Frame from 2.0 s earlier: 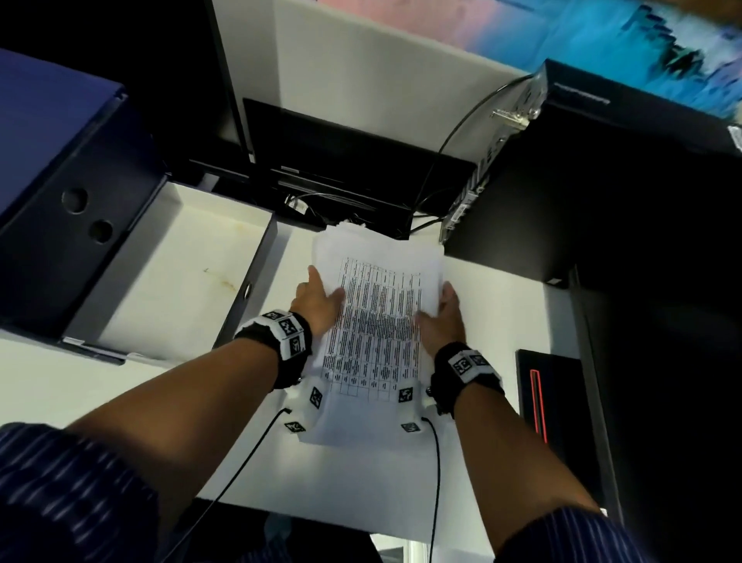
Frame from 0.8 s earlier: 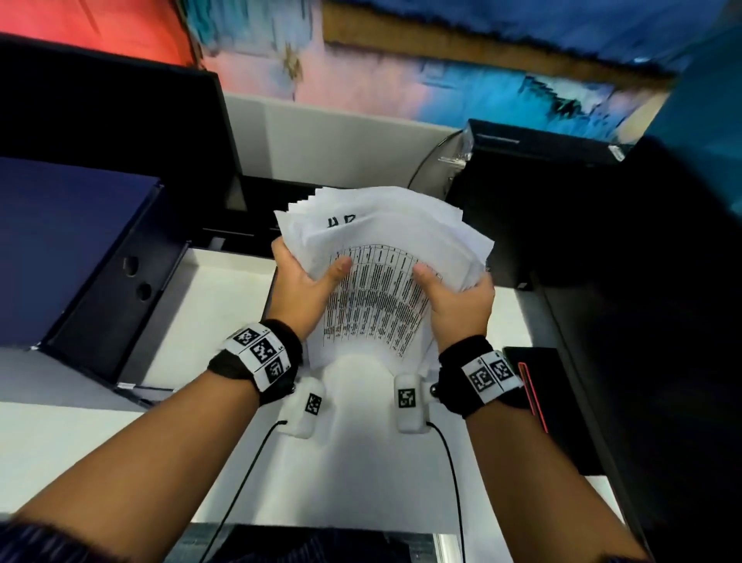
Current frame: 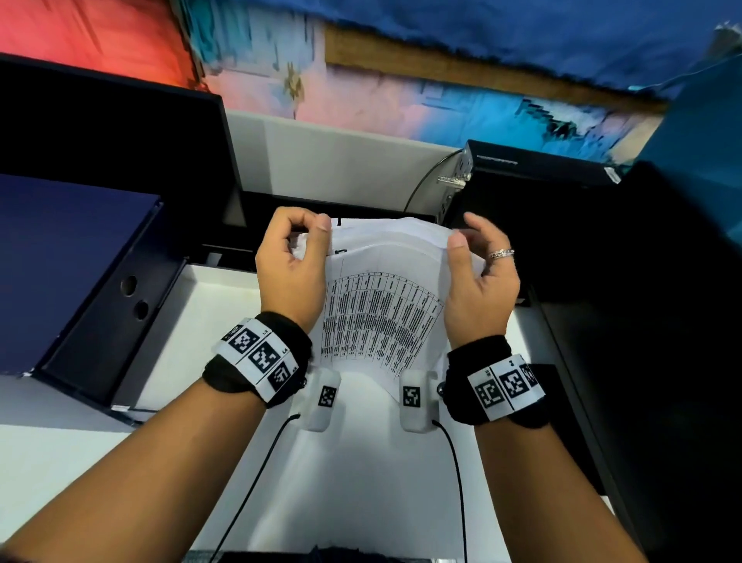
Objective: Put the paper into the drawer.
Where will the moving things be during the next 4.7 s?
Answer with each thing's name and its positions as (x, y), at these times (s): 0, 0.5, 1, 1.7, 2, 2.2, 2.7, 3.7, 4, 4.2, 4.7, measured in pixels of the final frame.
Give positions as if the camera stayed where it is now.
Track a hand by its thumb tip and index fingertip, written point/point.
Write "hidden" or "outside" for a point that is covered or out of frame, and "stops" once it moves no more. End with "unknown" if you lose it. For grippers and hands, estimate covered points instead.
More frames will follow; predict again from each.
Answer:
stack of printed white paper: (380, 304) (381, 309) (384, 305) (387, 307) (386, 301) (387, 301) (393, 298) (390, 298) (384, 302) (385, 289) (383, 306)
left hand: (321, 221)/(322, 230) (369, 260)/(343, 207) (335, 227)/(338, 228) (362, 269)/(332, 237) (340, 220)/(344, 227) (341, 226)/(345, 230) (363, 259)/(333, 216) (365, 266)/(350, 234) (362, 283)/(354, 259) (354, 270)/(338, 245) (338, 228)/(341, 231)
right hand: (459, 237)/(468, 217) (474, 241)/(464, 247) (466, 247)/(471, 235) (439, 265)/(464, 248) (445, 255)/(457, 249) (440, 254)/(464, 241) (454, 246)/(465, 248) (445, 263)/(458, 258) (421, 295)/(439, 278) (430, 282)/(447, 269) (466, 254)/(461, 253)

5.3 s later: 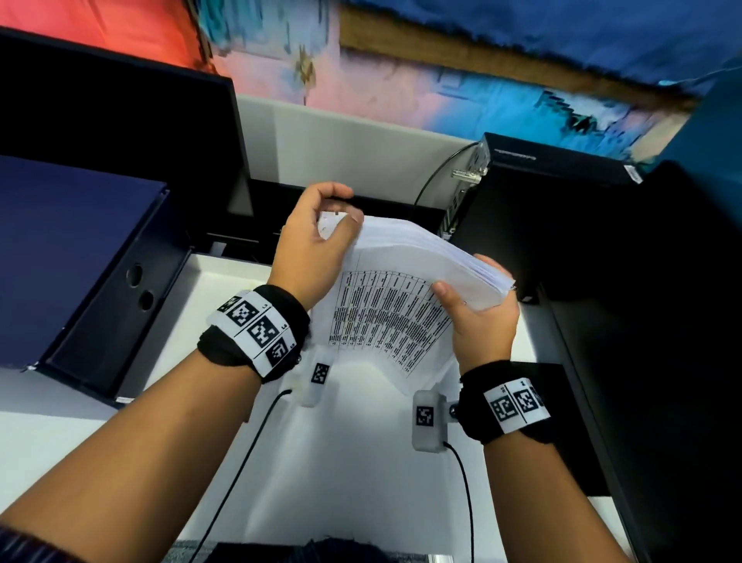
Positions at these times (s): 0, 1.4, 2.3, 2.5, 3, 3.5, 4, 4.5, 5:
stack of printed white paper: (394, 302) (401, 296) (408, 244) (402, 255) (411, 289) (410, 300) (416, 300) (425, 303) (416, 310)
left hand: (354, 215)/(347, 196) (372, 254)/(350, 219) (326, 219)/(323, 200) (312, 256)/(306, 237) (373, 270)/(359, 242) (332, 232)/(354, 223) (384, 250)/(364, 192) (390, 330)/(369, 200) (380, 262)/(374, 256)
right hand: (436, 285)/(470, 264) (443, 291)/(468, 273) (428, 292)/(421, 312) (436, 284)/(422, 287) (463, 289)/(496, 289) (467, 291)/(496, 269) (496, 269)/(497, 267) (529, 279)/(528, 277) (501, 245)/(510, 259)

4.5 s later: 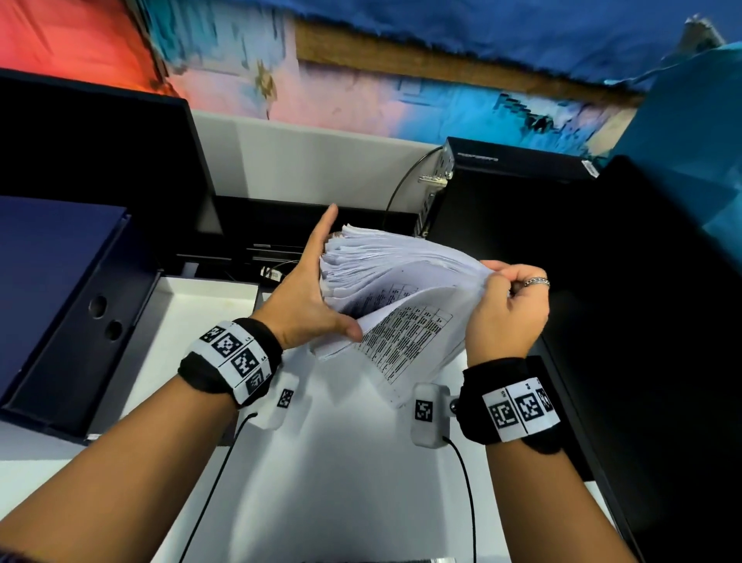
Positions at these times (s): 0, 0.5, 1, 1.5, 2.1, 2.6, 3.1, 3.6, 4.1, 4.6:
stack of printed white paper: (400, 311) (392, 318) (387, 316) (361, 377) (362, 403) (382, 277) (373, 300) (366, 302) (376, 301) (382, 301)
left hand: (367, 341)/(336, 213) (353, 272)/(348, 267) (361, 281)/(362, 265) (322, 310)/(332, 312) (327, 362)/(306, 369) (333, 272)/(325, 251) (314, 234)/(296, 209) (307, 219)/(324, 213) (352, 260)/(317, 213) (329, 219)/(343, 213)
right hand: (499, 279)/(497, 277) (468, 248)/(479, 261) (489, 222)/(498, 254) (432, 262)/(437, 279) (383, 367)/(411, 356) (418, 285)/(427, 275) (442, 246)/(453, 235) (435, 247)/(468, 235) (428, 270)/(442, 260) (465, 248)/(459, 241)

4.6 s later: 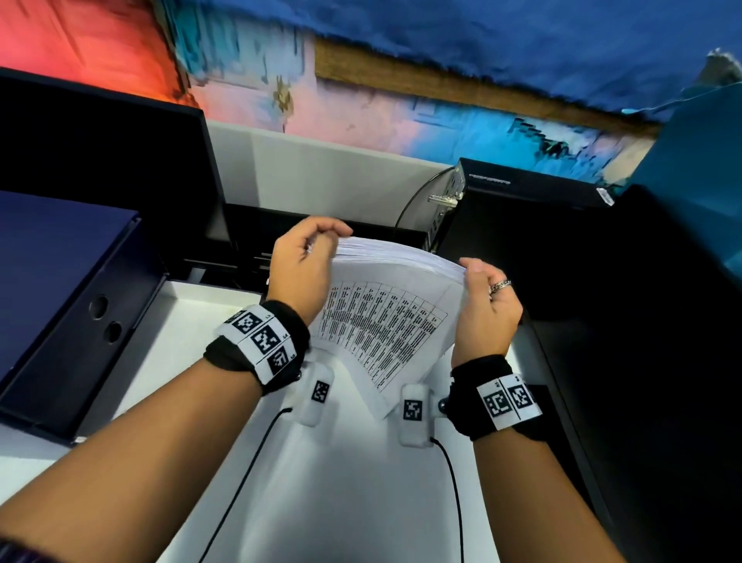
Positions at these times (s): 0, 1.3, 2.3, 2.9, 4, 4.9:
stack of printed white paper: (383, 319) (382, 315) (375, 292) (377, 343) (372, 341) (370, 358)
left hand: (334, 233)/(348, 228) (344, 291)/(338, 261) (305, 249)/(306, 235) (317, 325)/(302, 312) (329, 311)/(326, 301) (319, 336)/(320, 304)
right hand: (471, 270)/(465, 263) (420, 310)/(432, 304) (452, 321)/(517, 337) (446, 356)/(460, 351) (441, 346)/(449, 335) (443, 354)/(456, 343)

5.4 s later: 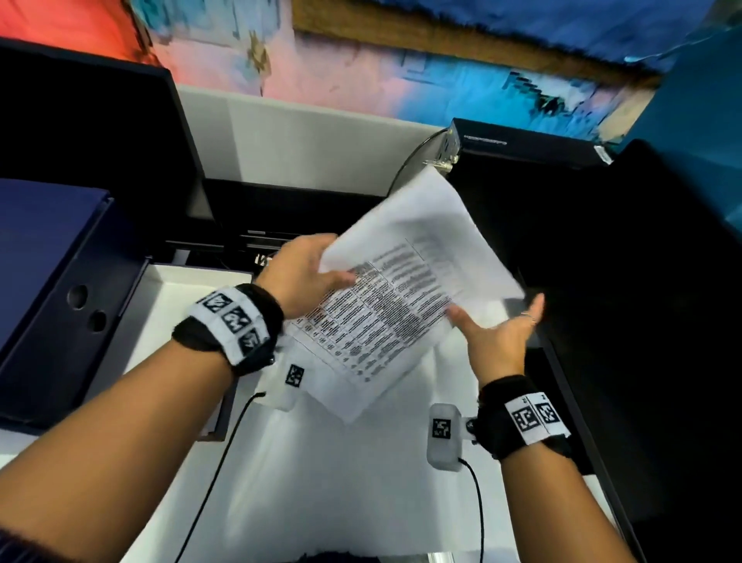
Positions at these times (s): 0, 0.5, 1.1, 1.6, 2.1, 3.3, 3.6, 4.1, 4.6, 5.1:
stack of printed white paper: (388, 296) (383, 307) (389, 297) (394, 292) (397, 286) (388, 283) (397, 278) (384, 303) stops
left hand: (358, 279)/(355, 262) (343, 290)/(321, 265) (328, 218)/(332, 206) (366, 270)/(353, 231) (359, 257)/(355, 230) (361, 282)/(298, 198) (351, 243)/(343, 216) (364, 277)/(345, 249) (354, 295)/(340, 271) (352, 301)/(342, 272)
right hand: (449, 305)/(532, 289) (415, 308)/(434, 296) (487, 263)/(473, 254) (500, 257)/(493, 243) (476, 269)/(495, 258) (425, 285)/(442, 271) (445, 274)/(458, 254) (418, 302)/(431, 291) (398, 317)/(431, 297) (410, 307)/(436, 286)

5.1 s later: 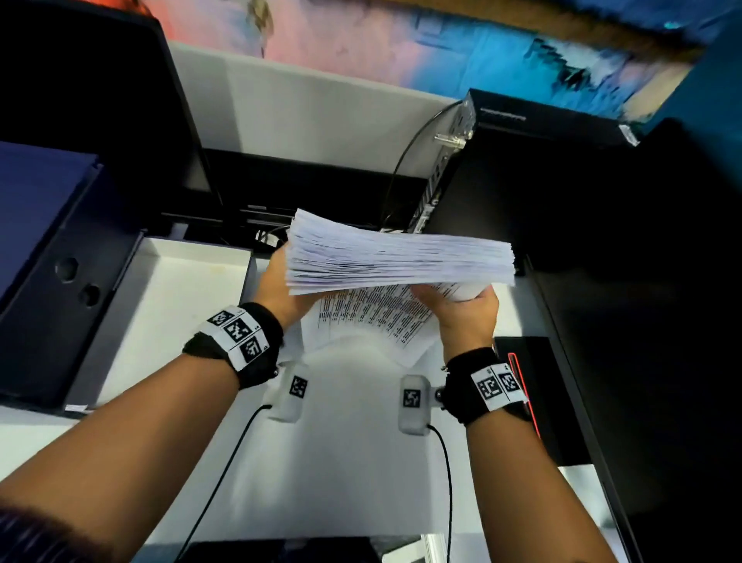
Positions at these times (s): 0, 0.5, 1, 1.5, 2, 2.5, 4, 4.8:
stack of printed white paper: (385, 284) (382, 278) (382, 281) (383, 277) (365, 257) (398, 245) (385, 298) (383, 316)
left hand: (354, 283)/(344, 252) (355, 254)/(340, 230) (355, 223)/(325, 206) (354, 250)/(339, 223) (356, 235)/(343, 217) (320, 220)/(304, 204) (336, 265)/(331, 245) (355, 295)/(355, 258)
right hand: (414, 291)/(442, 270) (426, 271)/(441, 259) (484, 235)/(469, 228) (412, 288)/(434, 275) (402, 254)/(426, 247) (462, 273)/(490, 275) (458, 309)/(472, 300) (466, 319)/(474, 308)

